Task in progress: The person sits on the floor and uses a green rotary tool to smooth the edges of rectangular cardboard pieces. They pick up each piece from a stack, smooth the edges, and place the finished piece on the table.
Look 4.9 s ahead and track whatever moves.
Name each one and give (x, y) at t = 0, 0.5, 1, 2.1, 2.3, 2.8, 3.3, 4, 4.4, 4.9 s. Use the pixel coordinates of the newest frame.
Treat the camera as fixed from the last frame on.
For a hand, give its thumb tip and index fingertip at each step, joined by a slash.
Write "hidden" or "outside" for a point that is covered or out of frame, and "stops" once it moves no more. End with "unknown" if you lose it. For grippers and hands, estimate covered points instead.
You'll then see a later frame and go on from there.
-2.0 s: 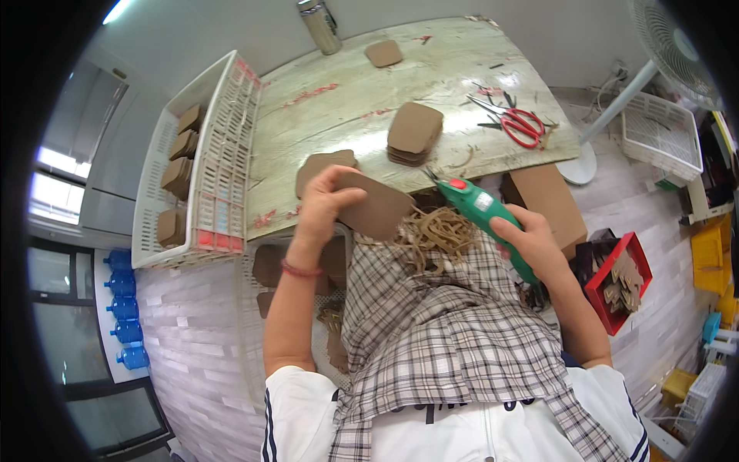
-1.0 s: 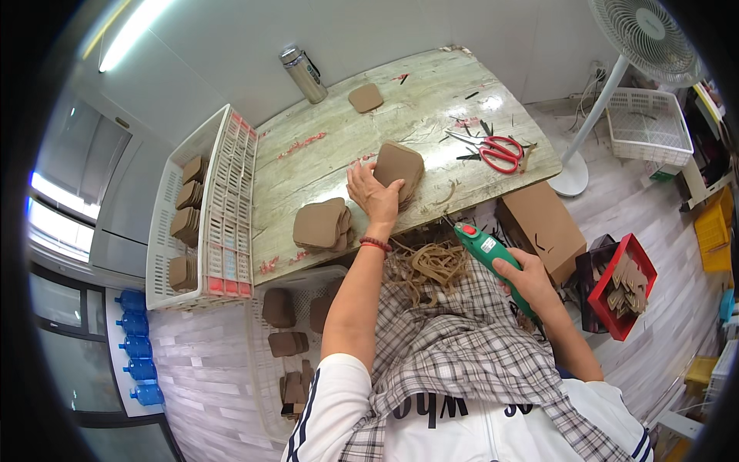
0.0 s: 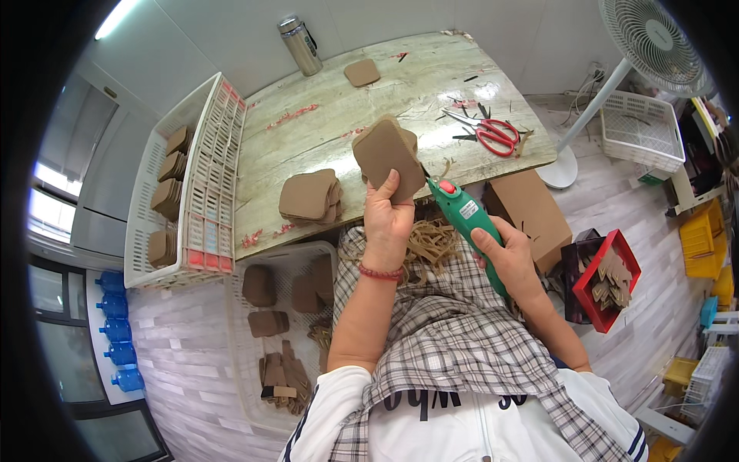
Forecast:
green electric cutting tool: (469, 218) (482, 202) (497, 225) (482, 242) (480, 245) (455, 238) (480, 233) (480, 233) (480, 214) (474, 218)
brown cardboard piece: (389, 159) (420, 178) (413, 192) (392, 228) (401, 235) (410, 251) (307, 191) stops
left hand: (392, 171)/(381, 157) (425, 192)/(414, 173) (406, 204)/(405, 181) (386, 217)/(381, 206) (397, 227)/(394, 215) (405, 244)/(412, 214) (320, 165)/(305, 148) (392, 156)/(379, 154) (391, 157)/(379, 142) (391, 162)/(383, 149)
right hand: (474, 232)/(470, 227) (486, 215)/(482, 216) (506, 239)/(501, 232) (492, 252)/(489, 253) (488, 256)/(486, 256) (465, 248)/(461, 249) (487, 240)/(483, 243) (484, 241)/(481, 243) (486, 230)/(482, 226) (479, 234)/(475, 229)

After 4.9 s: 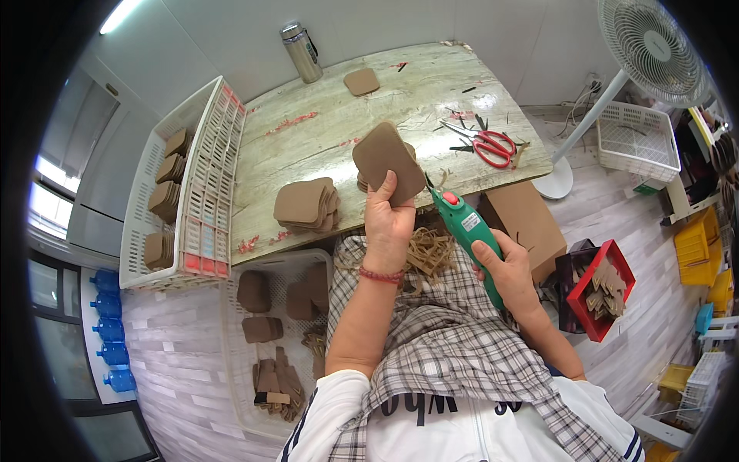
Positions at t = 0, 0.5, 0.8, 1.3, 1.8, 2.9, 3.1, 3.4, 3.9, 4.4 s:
green electric cutting tool: (469, 229) (476, 212) (482, 208) (489, 243) (477, 241) (467, 260) (461, 259) (461, 254) (470, 247) (473, 246)
brown cardboard piece: (389, 164) (414, 180) (421, 190) (407, 205) (417, 232) (406, 259) (408, 267) (361, 245) (297, 200) (297, 200)
left hand: (389, 173)/(380, 160) (417, 191)/(408, 173) (424, 202)/(415, 183) (400, 214)/(401, 191) (408, 240)/(412, 222) (402, 253)/(402, 241) (408, 262)/(408, 248) (348, 233)/(349, 213) (364, 167)/(346, 149) (385, 173)/(369, 163)
right hand: (474, 244)/(470, 240) (481, 228)/(475, 226) (489, 223)/(482, 226) (496, 257)/(492, 247) (483, 255)/(480, 249) (476, 269)/(473, 271) (469, 269)/(466, 268) (468, 263)/(464, 264) (478, 257)/(474, 257) (478, 256)/(477, 257)

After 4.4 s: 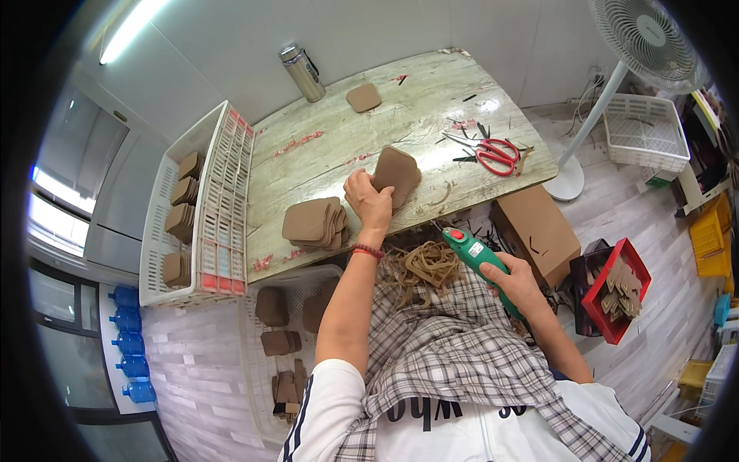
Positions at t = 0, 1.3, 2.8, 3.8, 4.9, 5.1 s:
green electric cutting tool: (479, 258) (473, 221) (473, 264) (447, 273) (480, 254) (479, 254)
brown cardboard piece: (395, 173) (409, 205) (378, 264) (392, 289) (307, 223) (307, 223)
left hand: (392, 189)/(375, 179) (419, 216)/(409, 197) (378, 256)/(372, 244) (400, 279)/(404, 256) (391, 191)/(370, 174) (391, 192)/(372, 176)
right hand: (484, 268)/(483, 268) (478, 236)/(475, 234) (483, 276)/(480, 273) (456, 279)/(455, 277) (487, 263)/(486, 267) (485, 264)/(484, 268)

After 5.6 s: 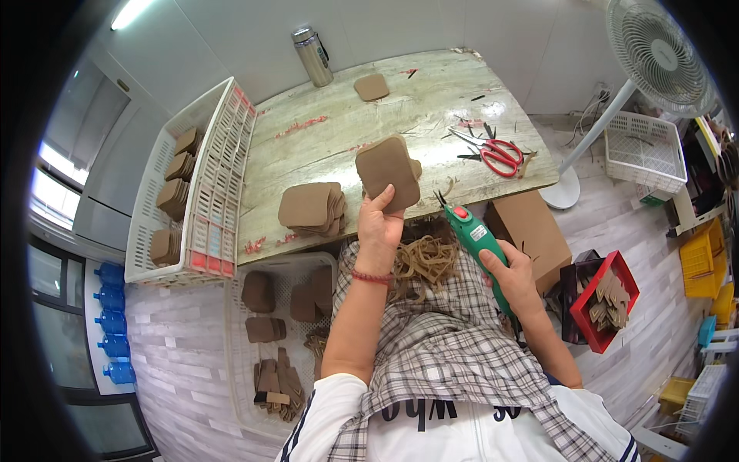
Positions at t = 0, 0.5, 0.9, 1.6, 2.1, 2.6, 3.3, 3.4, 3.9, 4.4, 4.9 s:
green electric cutting tool: (478, 240) (468, 238) (477, 226) (489, 250) (476, 251) (477, 262) (468, 269) (465, 267) (468, 256) (482, 258) (478, 242)
brown cardboard piece: (388, 173) (394, 178) (419, 193) (411, 219) (420, 247) (390, 249) (406, 266) (407, 270) (295, 208) (301, 204) (301, 204)
left hand: (389, 185)/(383, 173) (393, 189)/(385, 176) (419, 204)/(411, 187) (402, 227)/(402, 205) (408, 254)/(414, 236) (382, 242)/(377, 233) (404, 260)/(404, 249) (406, 265)/(407, 253) (294, 200)/(287, 185) (387, 185)/(366, 172) (387, 182)/(377, 174)
right hand: (481, 254)/(479, 251) (473, 254)/(471, 249) (481, 241)/(479, 237) (496, 263)/(494, 256) (482, 264)/(480, 260) (486, 270)/(482, 274) (475, 279)/(472, 275) (472, 278)/(469, 274) (478, 265)/(472, 265) (487, 267)/(484, 267) (482, 254)/(479, 252)

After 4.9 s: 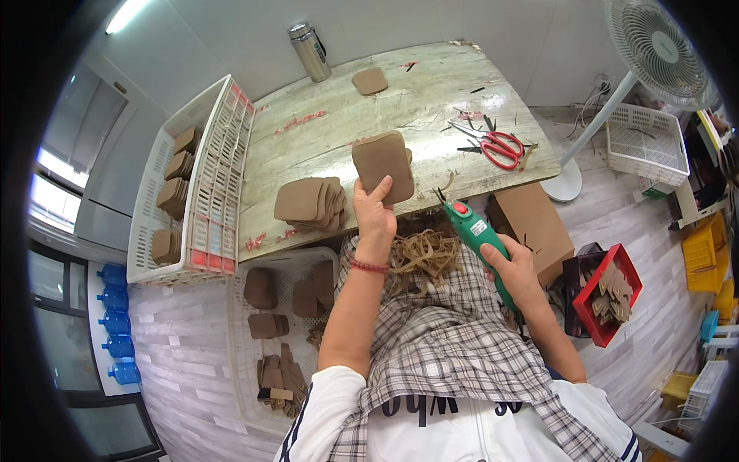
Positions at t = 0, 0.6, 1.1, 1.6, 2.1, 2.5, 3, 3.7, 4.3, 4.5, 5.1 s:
green electric cutting tool: (479, 236) (471, 229) (483, 210) (489, 246) (480, 246) (479, 255) (470, 263) (462, 239) (466, 248) (483, 242) (488, 244)
brown cardboard piece: (383, 167) (396, 175) (425, 196) (408, 218) (411, 242) (386, 243) (401, 257) (407, 249) (381, 218) (319, 202) (293, 200)
left hand: (387, 176)/(377, 168) (401, 183)/(391, 168) (429, 207)/(419, 191) (403, 227)/(403, 202) (403, 243)/(402, 226) (380, 233)/(373, 224) (399, 251)/(398, 238) (401, 237)/(400, 222) (361, 218)/(359, 206) (310, 199)/(302, 186) (386, 180)/(362, 169)
right hand: (483, 248)/(481, 245) (476, 244)/(474, 241) (488, 223)/(484, 225) (495, 259)/(494, 250) (487, 257)/(485, 257) (488, 262)/(486, 267) (478, 273)/(476, 270) (470, 249)/(468, 253) (474, 260)/(471, 256) (488, 255)/(484, 253) (493, 257)/(490, 256)

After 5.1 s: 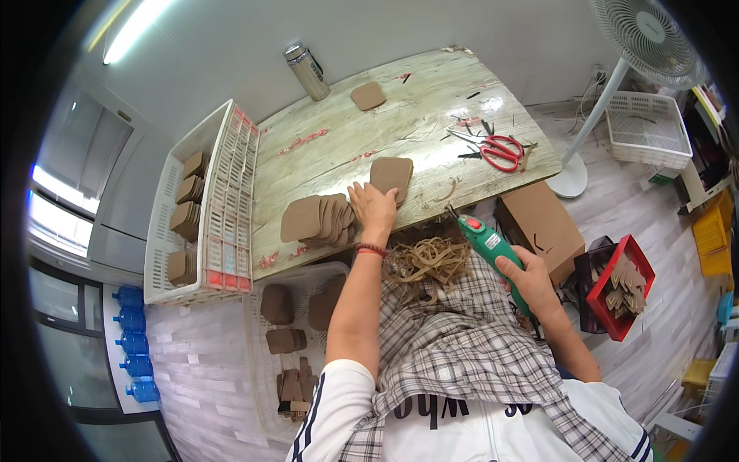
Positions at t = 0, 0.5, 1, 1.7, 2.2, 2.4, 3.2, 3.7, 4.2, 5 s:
green electric cutting tool: (493, 248) (490, 251) (481, 238) (483, 230) (500, 226) (502, 240) (492, 254) (489, 264) (483, 271) (490, 248)
brown cardboard piece: (391, 177) (405, 177) (389, 181) (417, 192) (428, 212) (421, 218) (414, 252) (406, 257) (419, 273) (433, 266)
left hand: (392, 193)/(368, 183) (401, 192)/(381, 179) (393, 192)/(381, 180) (423, 205)/(413, 187) (430, 224)/(422, 203) (416, 229)/(412, 206) (407, 251)/(402, 239) (399, 245)/(395, 235) (417, 261)/(417, 251) (422, 258)/(417, 247)
right hand: (499, 260)/(496, 260) (493, 262)/(492, 262) (485, 252)/(484, 249) (489, 241)/(487, 243) (507, 235)/(501, 239) (509, 251)/(505, 249) (500, 263)/(497, 264) (497, 272)/(496, 274) (491, 279)/(491, 281) (494, 253)/(493, 259)

